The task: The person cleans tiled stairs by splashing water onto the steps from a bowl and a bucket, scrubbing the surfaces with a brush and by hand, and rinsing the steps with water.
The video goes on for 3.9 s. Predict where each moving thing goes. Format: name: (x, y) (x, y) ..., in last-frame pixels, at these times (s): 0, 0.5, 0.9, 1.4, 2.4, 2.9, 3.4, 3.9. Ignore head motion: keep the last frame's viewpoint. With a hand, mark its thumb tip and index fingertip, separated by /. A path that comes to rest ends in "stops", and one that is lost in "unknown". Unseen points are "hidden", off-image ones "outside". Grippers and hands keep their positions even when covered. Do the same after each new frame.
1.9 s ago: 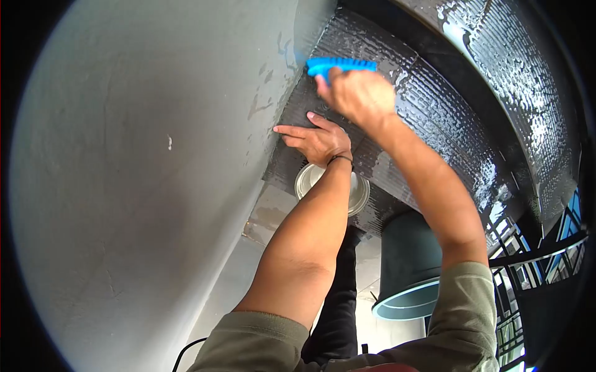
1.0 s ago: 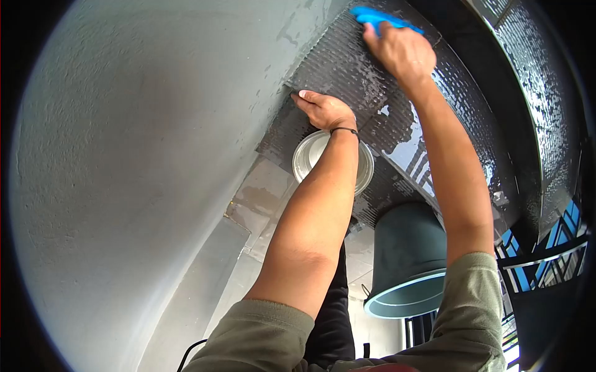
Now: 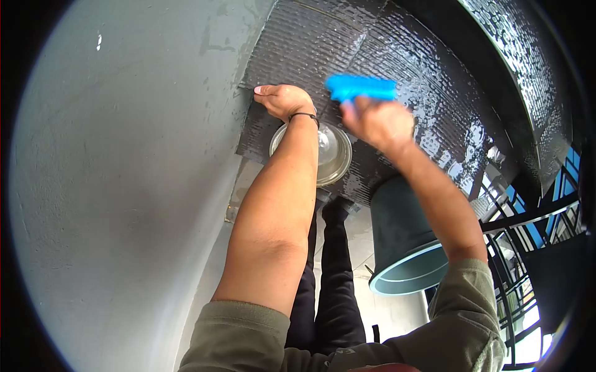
blue scrub brush: (360, 88) (354, 18) (285, 100) (387, 129) (504, 142) (493, 117) (497, 166) (517, 180)
left hand: (256, 88)/(260, 92) (256, 85)/(253, 95) (243, 123)/(246, 120) (363, 51)/(326, 27) (364, 49)/(336, 23) (361, 49)/(334, 23) (375, 56)/(353, 28) (473, 115)/(458, 96)
right hand: (348, 106)/(366, 104) (345, 30)/(368, 33) (266, 119)/(289, 120) (370, 131)/(376, 141) (500, 135)/(492, 144) (486, 118)/(481, 123) (498, 170)/(488, 173) (517, 177)/(508, 181)

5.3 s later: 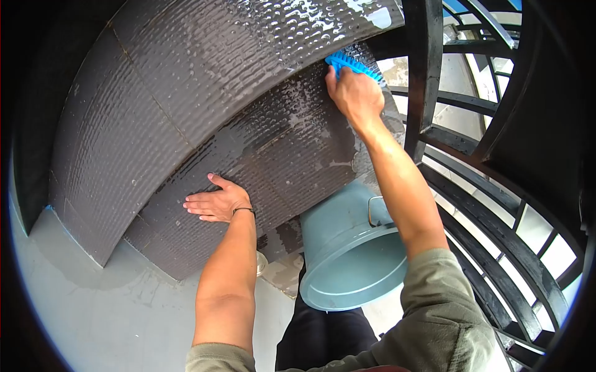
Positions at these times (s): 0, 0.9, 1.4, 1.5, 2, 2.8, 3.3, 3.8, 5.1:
blue scrub brush: (352, 66) (362, 58) (349, 71) (352, 65) (354, 59) (333, 79) (329, 99) (357, 112) (307, 150)
right hand: (333, 70)/(348, 82) (345, 61)/(356, 77) (333, 76)/(346, 90) (338, 71)/(348, 84) (344, 66)/(356, 83) (317, 89)/(337, 99) (323, 100)/(337, 111) (346, 118)/(352, 133) (292, 163)/(308, 168)

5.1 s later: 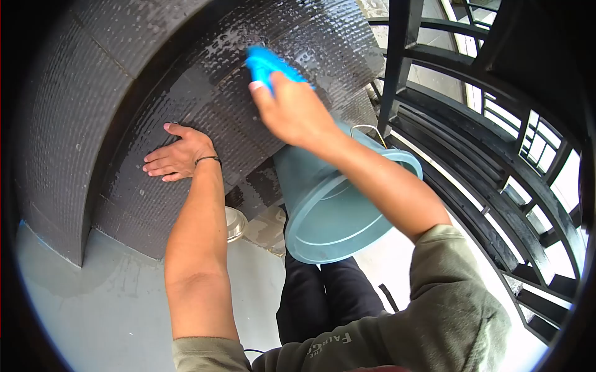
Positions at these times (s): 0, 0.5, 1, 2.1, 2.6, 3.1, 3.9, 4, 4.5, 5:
blue scrub brush: (273, 70) (248, 129) (348, 92) (364, 91) (366, 83) (376, 96) (371, 96) (365, 98) (347, 92) (245, 91)
left hand: (166, 125)/(146, 162) (223, 154)/(232, 127) (359, 84)/(338, 70) (375, 82)/(359, 72) (372, 88)/(361, 82) (364, 103)/(379, 84) (356, 100)/(371, 87) (349, 103)/(364, 88) (326, 100)/(341, 82) (243, 109)/(238, 85)
right hand: (255, 84)/(275, 93) (251, 181)/(248, 161) (396, 169)/(423, 155) (393, 162)/(424, 155) (394, 161)/(423, 156) (397, 160)/(424, 156) (396, 159)/(424, 156) (396, 161)/(424, 157) (397, 164)/(426, 156) (316, 58)/(358, 64)

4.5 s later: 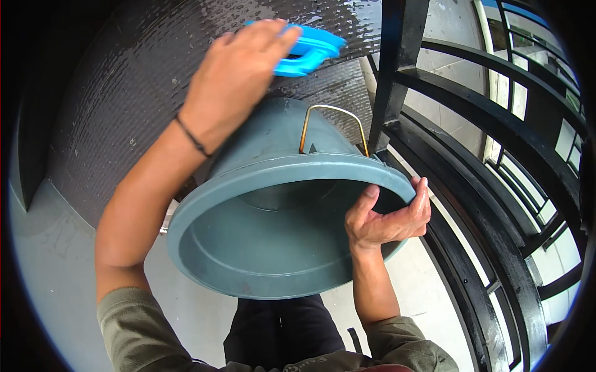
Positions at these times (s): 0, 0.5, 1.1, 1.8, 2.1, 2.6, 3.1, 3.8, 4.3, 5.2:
blue scrub brush: (303, 48) (190, 50) (200, 50) (202, 49) (202, 49) (196, 44) (180, 25) (167, 20) (167, 25) (277, 200)
teal plastic bucket: (291, 206) (267, 208) (267, 208) (267, 208) (267, 208) (260, 213) (293, 220) (307, 227) (334, 223) (342, 238)
left hand: (266, 57)/(292, 30) (166, 67)/(157, 34) (170, 63)/(154, 33) (169, 61)/(154, 30) (170, 60)/(154, 29) (173, 60)/(156, 29) (175, 55)/(158, 29) (173, 53)/(160, 29) (175, 54)/(161, 30) (178, 76)/(155, 66)
right hand: (372, 183)/(428, 180) (271, 6)/(342, 27) outside/(364, 40) outside/(365, 40) outside/(358, 28) (266, 183)/(329, 104) (348, 260)/(353, 254) (336, 298)/(340, 290) (352, 272)/(355, 267) (350, 270)/(349, 274)

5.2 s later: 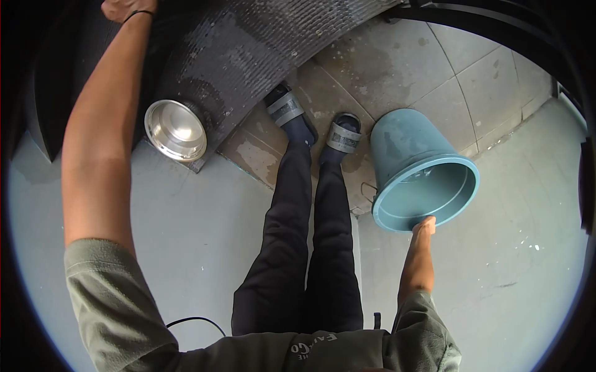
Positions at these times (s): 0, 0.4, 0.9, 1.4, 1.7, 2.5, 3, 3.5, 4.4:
blue scrub brush: (304, 78) (361, 152) (333, 134) (284, 138) (258, 151) (241, 39) (251, 38) stops
stainless steel bowl: (176, 130) (176, 130) (183, 125) (150, 161) (109, 180) (104, 134) (164, 124) (194, 92) (194, 91)
right hand: (430, 215)/(429, 222) (333, 165)/(332, 153) (271, 143)/(279, 144) (204, 166)/(221, 162) (186, 183)/(206, 173) (171, 35)/(182, 11) unknown

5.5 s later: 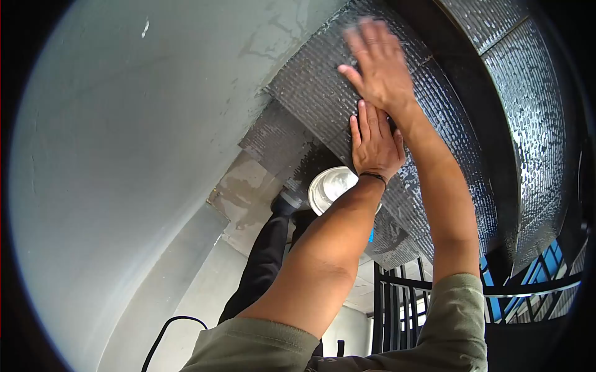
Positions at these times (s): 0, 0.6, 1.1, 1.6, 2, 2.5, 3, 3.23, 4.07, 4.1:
stainless steel bowl: (335, 191) (335, 191) (344, 221) (388, 299) (457, 305) (391, 290) (336, 243) (320, 204) (380, 257) (380, 257)
left hand: (399, 131)/(376, 101) (376, 124)/(379, 83) (370, 217)/(389, 205) (361, 102)/(342, 60) (447, 173)/(458, 141) (346, 59)/(346, 19) (480, 216)/(495, 192) (449, 277)/(461, 272) (448, 235)/(462, 219) (450, 243)/(464, 228)
right hand: (345, 63)/(352, 28) (364, 230)/(383, 242) (341, 246)/(338, 246) (378, 321)/(394, 308) (438, 321)/(464, 328) (380, 317)/(395, 314) (339, 249)/(350, 234) (329, 220)/(338, 210) (439, 242)/(460, 239) (441, 247)/(462, 244)

